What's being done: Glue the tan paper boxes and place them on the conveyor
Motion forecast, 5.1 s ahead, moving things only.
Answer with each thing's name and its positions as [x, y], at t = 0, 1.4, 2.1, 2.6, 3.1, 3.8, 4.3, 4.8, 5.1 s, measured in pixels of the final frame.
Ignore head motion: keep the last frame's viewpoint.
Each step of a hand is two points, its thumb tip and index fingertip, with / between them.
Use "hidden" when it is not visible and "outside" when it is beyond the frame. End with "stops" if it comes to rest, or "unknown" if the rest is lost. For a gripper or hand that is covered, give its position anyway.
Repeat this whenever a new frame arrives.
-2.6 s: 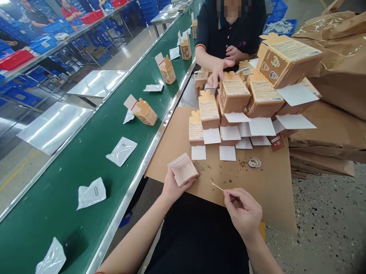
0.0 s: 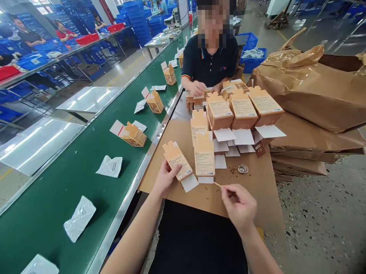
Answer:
thin wooden glue stick: [218, 185] [214, 207] [215, 207] [211, 206] [229, 208] [259, 195] [246, 170] [194, 180] [189, 177]
tan paper box: [177, 161] [185, 178] [182, 180] [110, 175] [121, 155] [146, 112] stops
tan paper box: [204, 155] [204, 155] [204, 155] [204, 155] [204, 155] [200, 169] [167, 159] stops
left hand: [182, 163]/[175, 159] [192, 188]/[174, 177] [187, 186]/[169, 179] [129, 175]/[101, 178] unknown
right hand: [225, 187]/[222, 191] [223, 212]/[220, 217] [224, 212]/[221, 217] [221, 212]/[218, 217] [239, 214]/[237, 219] [265, 202]/[265, 207] [252, 172]/[251, 176] [202, 182]/[199, 186] [193, 178]/[190, 184]

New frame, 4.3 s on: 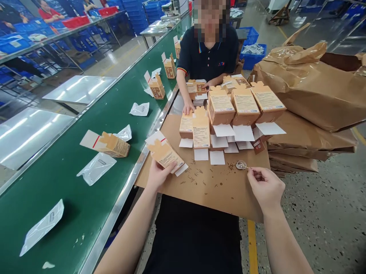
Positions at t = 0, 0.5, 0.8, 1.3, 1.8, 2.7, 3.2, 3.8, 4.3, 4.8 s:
thin wooden glue stick: [244, 167] [192, 176] [187, 173] [210, 181] [218, 187] [249, 173] [245, 167] [192, 174] [207, 172] [219, 180]
tan paper box: [166, 155] [167, 154] [168, 154] [177, 161] [124, 161] [128, 140] stops
tan paper box: [201, 128] [201, 128] [201, 128] [201, 128] [201, 128] [203, 126] [178, 150] [174, 152] [180, 157] [182, 162]
left hand: [176, 162]/[166, 153] [179, 162]/[169, 153] [180, 162]/[169, 153] [187, 173]/[175, 161] [140, 166]/[120, 164] [206, 139]/[194, 127] [182, 158]/[173, 148] [180, 160]/[168, 153] [188, 168]/[174, 156] [188, 171]/[173, 162]
right hand: [251, 169]/[249, 172] [201, 178]/[197, 182] [191, 174]/[189, 179] [217, 184]/[215, 189] [225, 191]/[223, 197] [257, 178]/[254, 182] [250, 167]/[247, 172] [196, 174]/[193, 180] [213, 175]/[210, 179] [226, 182]/[223, 188]

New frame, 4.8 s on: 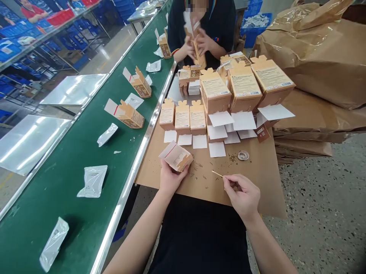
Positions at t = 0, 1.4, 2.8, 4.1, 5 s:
thin wooden glue stick: [218, 174] [254, 170] [197, 167] [218, 172] [249, 177]
tan paper box: [178, 158] [127, 68] stops
tan paper box: [167, 114] [164, 113] [179, 147] [102, 163] [104, 118]
left hand: [186, 166]/[170, 158] [168, 117]/[164, 117] [191, 158]/[180, 146] [125, 164]/[102, 164] [166, 124]/[165, 126]
right hand: [225, 177]/[223, 182] [264, 177]/[262, 182] [202, 169]/[199, 175] [225, 176]/[225, 180] [256, 186]/[257, 189]

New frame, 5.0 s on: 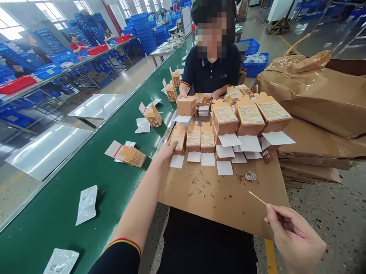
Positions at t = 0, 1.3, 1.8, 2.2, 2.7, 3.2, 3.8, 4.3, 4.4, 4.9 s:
thin wooden glue stick: [258, 198] [195, 181] [215, 184] [226, 191] [246, 194] [258, 183] [256, 179] [194, 181] [196, 181] [221, 189]
tan paper box: [178, 138] [178, 161] [183, 170] [140, 167] [132, 145] stops
tan paper box: [193, 135] [193, 135] [193, 135] [193, 135] [193, 135] [191, 137] [181, 160] [178, 160] [178, 161] [184, 170]
left hand: [180, 141]/[177, 142] [186, 170]/[179, 162] [193, 181]/[182, 165] [153, 174]/[136, 171] [131, 174]/[105, 175] [191, 137]/[189, 139] [184, 170]/[177, 160] [186, 172]/[176, 162] [187, 174]/[176, 163] [190, 181]/[176, 170]
right hand: [266, 207]/[267, 211] [197, 180]/[196, 186] [221, 186]/[219, 193] [234, 195]/[232, 200] [253, 200]/[253, 205] [266, 186]/[263, 191] [260, 180]/[259, 184] [197, 182]/[196, 188] [201, 181]/[200, 187] [227, 191]/[226, 197]

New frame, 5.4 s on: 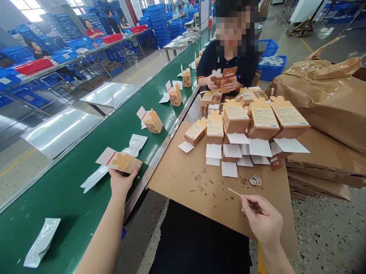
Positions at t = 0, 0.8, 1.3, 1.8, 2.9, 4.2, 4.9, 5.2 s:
thin wooden glue stick: [235, 193] [262, 183] [222, 181] [197, 175] [240, 193] [261, 184] [201, 172] [222, 185]
tan paper box: [124, 162] [167, 106] stops
tan paper box: [196, 132] [196, 132] [184, 155] [184, 153] [125, 159] [169, 105] stops
tan paper box: hidden hidden hidden hidden [212, 76] [192, 153] [187, 154] [191, 159]
left hand: [139, 168]/[119, 167] [194, 136]/[188, 135] [188, 163]/[182, 155] [190, 166]/[181, 156] [134, 168]/[108, 167] [192, 163]/[186, 153] [194, 167]/[188, 152] [196, 173]/[189, 158]
right hand: [243, 197]/[241, 202] [268, 184]/[265, 190] [230, 184]/[226, 188] [201, 176]/[199, 182] [249, 199]/[247, 205] [265, 186]/[263, 191] [205, 173]/[204, 180] [229, 189]/[226, 194]

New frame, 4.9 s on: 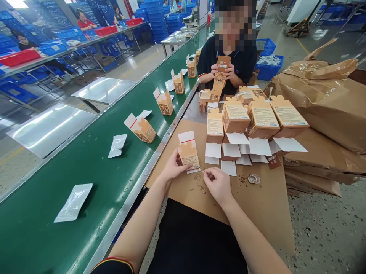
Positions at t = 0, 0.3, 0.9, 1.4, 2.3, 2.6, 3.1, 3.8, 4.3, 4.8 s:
thin wooden glue stick: [201, 170] [222, 184] [229, 193] [251, 197] [261, 183] [244, 183] [198, 176] [226, 193] [240, 195] [266, 187]
tan paper box: [188, 153] [192, 158] [130, 162] [127, 153] [147, 135] stops
tan paper box: hidden hidden [222, 77] [222, 77] [185, 143] [189, 153] [183, 155] [154, 160] [129, 150] [129, 150]
tan paper box: hidden hidden hidden hidden hidden hidden [221, 78] [221, 78] [221, 78] [190, 124]
left hand: [193, 166]/[187, 151] [196, 172]/[188, 157] [146, 170]/[128, 166] [137, 165]/[118, 162] [181, 142]/[175, 138] [189, 160]/[182, 151] [190, 164]/[182, 153] [163, 167]/[145, 163] [131, 158]/[98, 156] [190, 127]/[188, 126]
right hand: [205, 172]/[204, 179] [229, 188]/[226, 193] [236, 197]/[235, 201] [260, 204]/[260, 208] [267, 184]/[264, 189] [249, 187]/[246, 189] [199, 176]/[198, 182] [233, 196]/[230, 202] [249, 200]/[247, 205] [275, 192]/[272, 196]

